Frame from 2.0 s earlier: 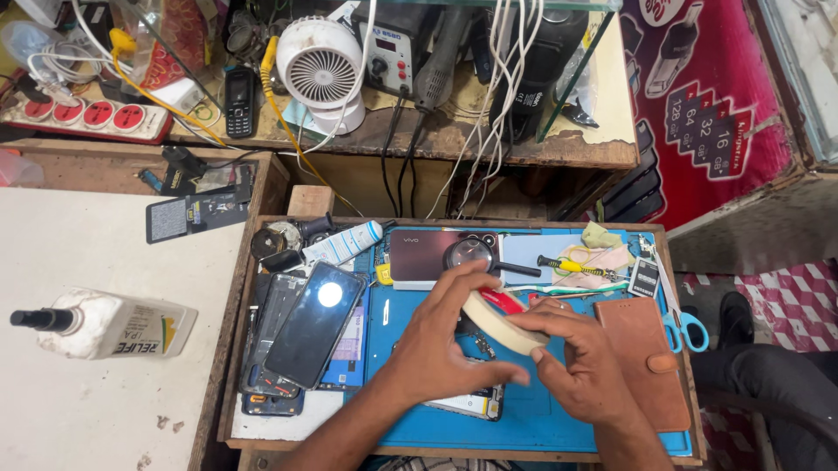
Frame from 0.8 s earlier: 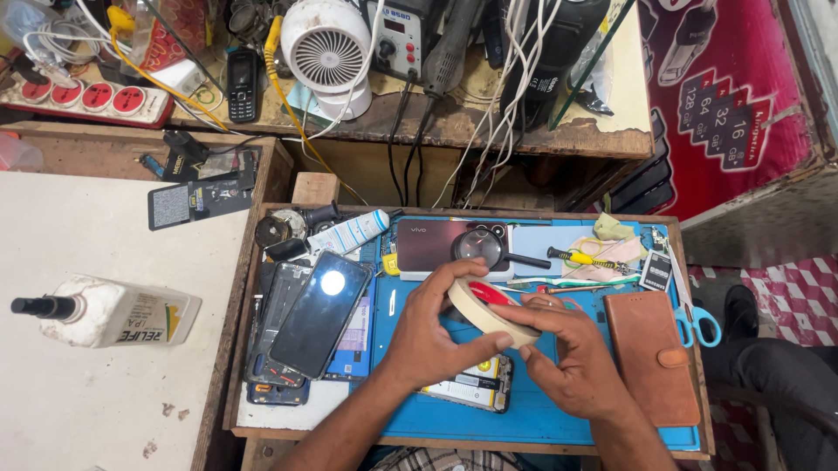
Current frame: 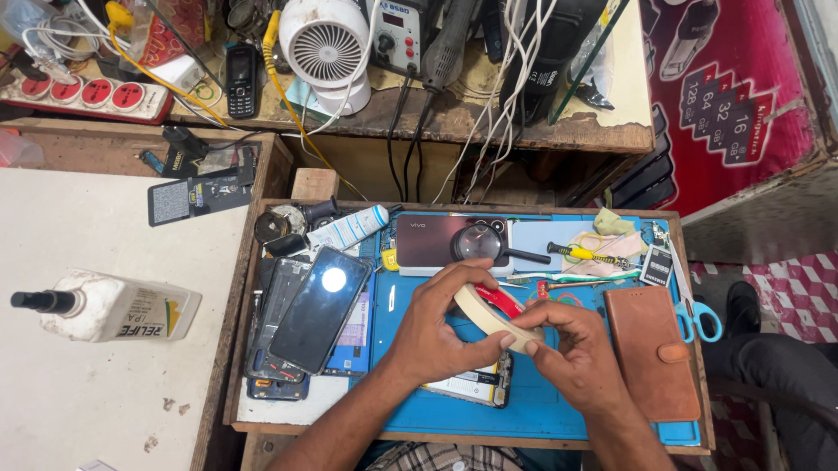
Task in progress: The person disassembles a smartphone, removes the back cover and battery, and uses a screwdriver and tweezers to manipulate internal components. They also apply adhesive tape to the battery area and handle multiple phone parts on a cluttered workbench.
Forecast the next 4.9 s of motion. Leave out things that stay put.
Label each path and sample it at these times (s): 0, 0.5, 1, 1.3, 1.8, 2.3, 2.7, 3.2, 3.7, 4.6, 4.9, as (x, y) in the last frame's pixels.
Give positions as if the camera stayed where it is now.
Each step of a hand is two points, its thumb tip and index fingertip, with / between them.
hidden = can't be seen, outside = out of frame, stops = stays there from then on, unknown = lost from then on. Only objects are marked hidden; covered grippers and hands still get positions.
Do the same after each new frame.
masking tape roll: (499, 318) (507, 315) (553, 295) (556, 298) (554, 303) (554, 307) (558, 307) (555, 300) (540, 316) (509, 313) (508, 311)
left hand: (505, 345)/(492, 286) (508, 321)/(506, 282) (514, 324)/(514, 307) (507, 322)/(503, 309) (510, 330)/(506, 317) (507, 325)/(505, 310) (511, 332)/(510, 315) (502, 324)/(499, 310) (490, 329)/(499, 298) (512, 355)/(513, 333) (513, 358)/(512, 334)
right hand: (529, 347)/(517, 330) (519, 345)/(520, 328) (520, 334)/(539, 297) (513, 328)/(529, 299) (513, 339)/(533, 306) (514, 342)/(531, 308) (519, 342)/(532, 307) (515, 338)/(528, 303) (572, 349)/(557, 314) (561, 323)/(568, 318) (557, 328)/(567, 314)

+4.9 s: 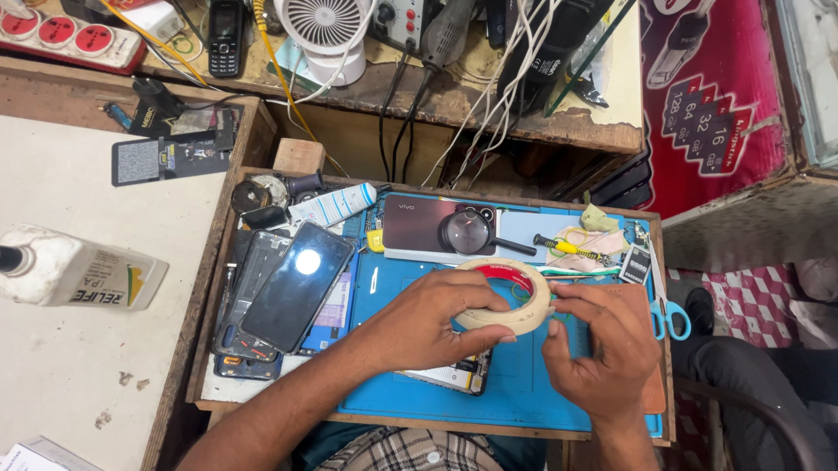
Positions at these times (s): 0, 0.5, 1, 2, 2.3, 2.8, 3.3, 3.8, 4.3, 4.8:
masking tape roll: (501, 296) (493, 278) (436, 243) (442, 241) (436, 239) (433, 256) (437, 259) (436, 262) (312, 233) (60, 408)
small strip of masking tape: hidden hidden hidden (489, 285) (484, 290) (476, 294) (474, 294) (467, 297) (526, 268) (497, 278)
left hand: (505, 343)/(504, 319) (503, 335)/(498, 310) (461, 286)/(455, 268) (465, 288)/(459, 265) (458, 288)/(454, 263) (449, 300)/(445, 279) (446, 298)/(436, 286) (445, 298)/(434, 288) (325, 282)/(312, 262) (117, 448)/(118, 419)
right hand: (549, 315)/(560, 301) (549, 313)/(558, 311) (484, 318)/(522, 292) (504, 296)/(512, 293) (502, 300)/(510, 297) (490, 298)/(495, 291) (487, 300)/(492, 289) (479, 307)/(486, 298) (540, 286)/(550, 268) (487, 329)/(515, 286)

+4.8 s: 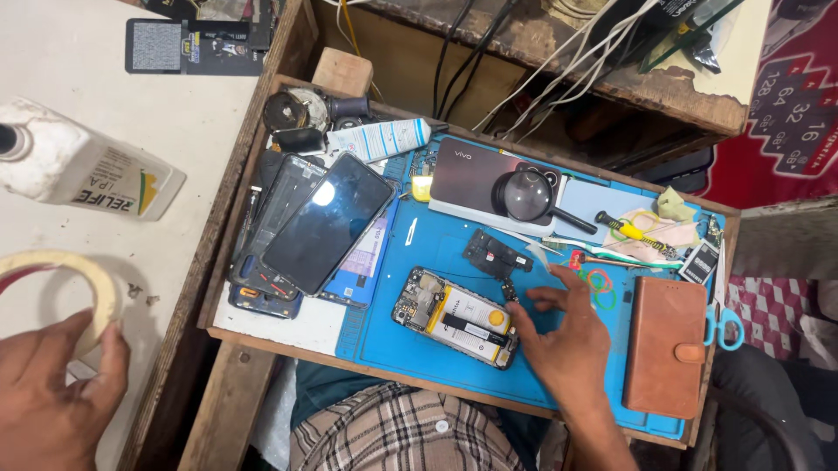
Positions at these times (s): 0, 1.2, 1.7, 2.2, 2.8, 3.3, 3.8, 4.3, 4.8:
masking tape roll: (50, 307) (77, 320) stops
small strip of masking tape: (540, 256) (518, 369) (568, 334) (533, 331) (521, 329) (554, 342) (540, 338) stops
small phone circuit board: (508, 290) (511, 327) (509, 324) (505, 319) (501, 315) (501, 299) stops
left hand: (111, 357)/(113, 328) (481, 329)/(498, 324) (483, 333)/(487, 330) (486, 331)/(475, 332) (488, 330)/(471, 332) (471, 307)/(479, 304) (477, 303)/(482, 300) stops
right hand: (515, 308)/(558, 270) (515, 337)/(537, 371) (578, 340)/(570, 332) (536, 330)/(540, 326) (528, 330)/(534, 327) (568, 340)/(575, 335) (553, 332)/(555, 325) (543, 328)/(545, 321) (546, 338)/(551, 328)

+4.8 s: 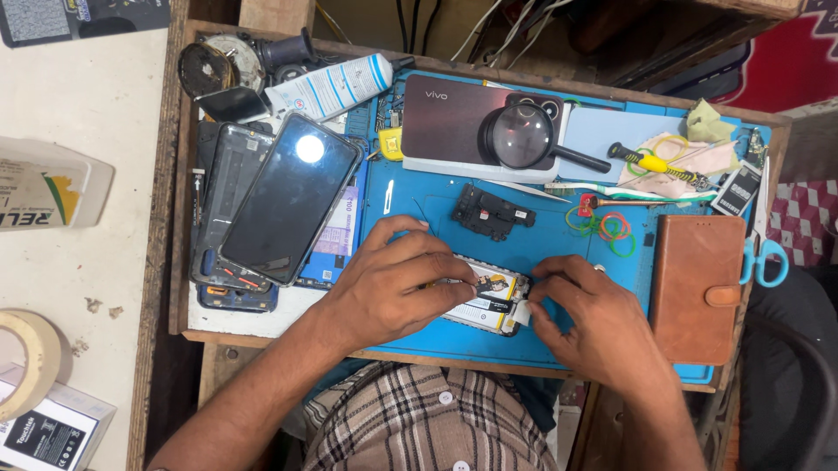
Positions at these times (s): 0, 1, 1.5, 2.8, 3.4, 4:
small strip of masking tape: (522, 313) (521, 315) (522, 315) (525, 314) (518, 316) (539, 322)
small phone circuit board: (487, 284) (490, 284) (489, 282) (486, 238) (485, 241) hidden
left hand: (460, 299)/(468, 295) (467, 296)/(470, 295) (466, 295)/(471, 291) (480, 234)/(486, 227) (459, 226)/(489, 227) (498, 294)/(517, 291)

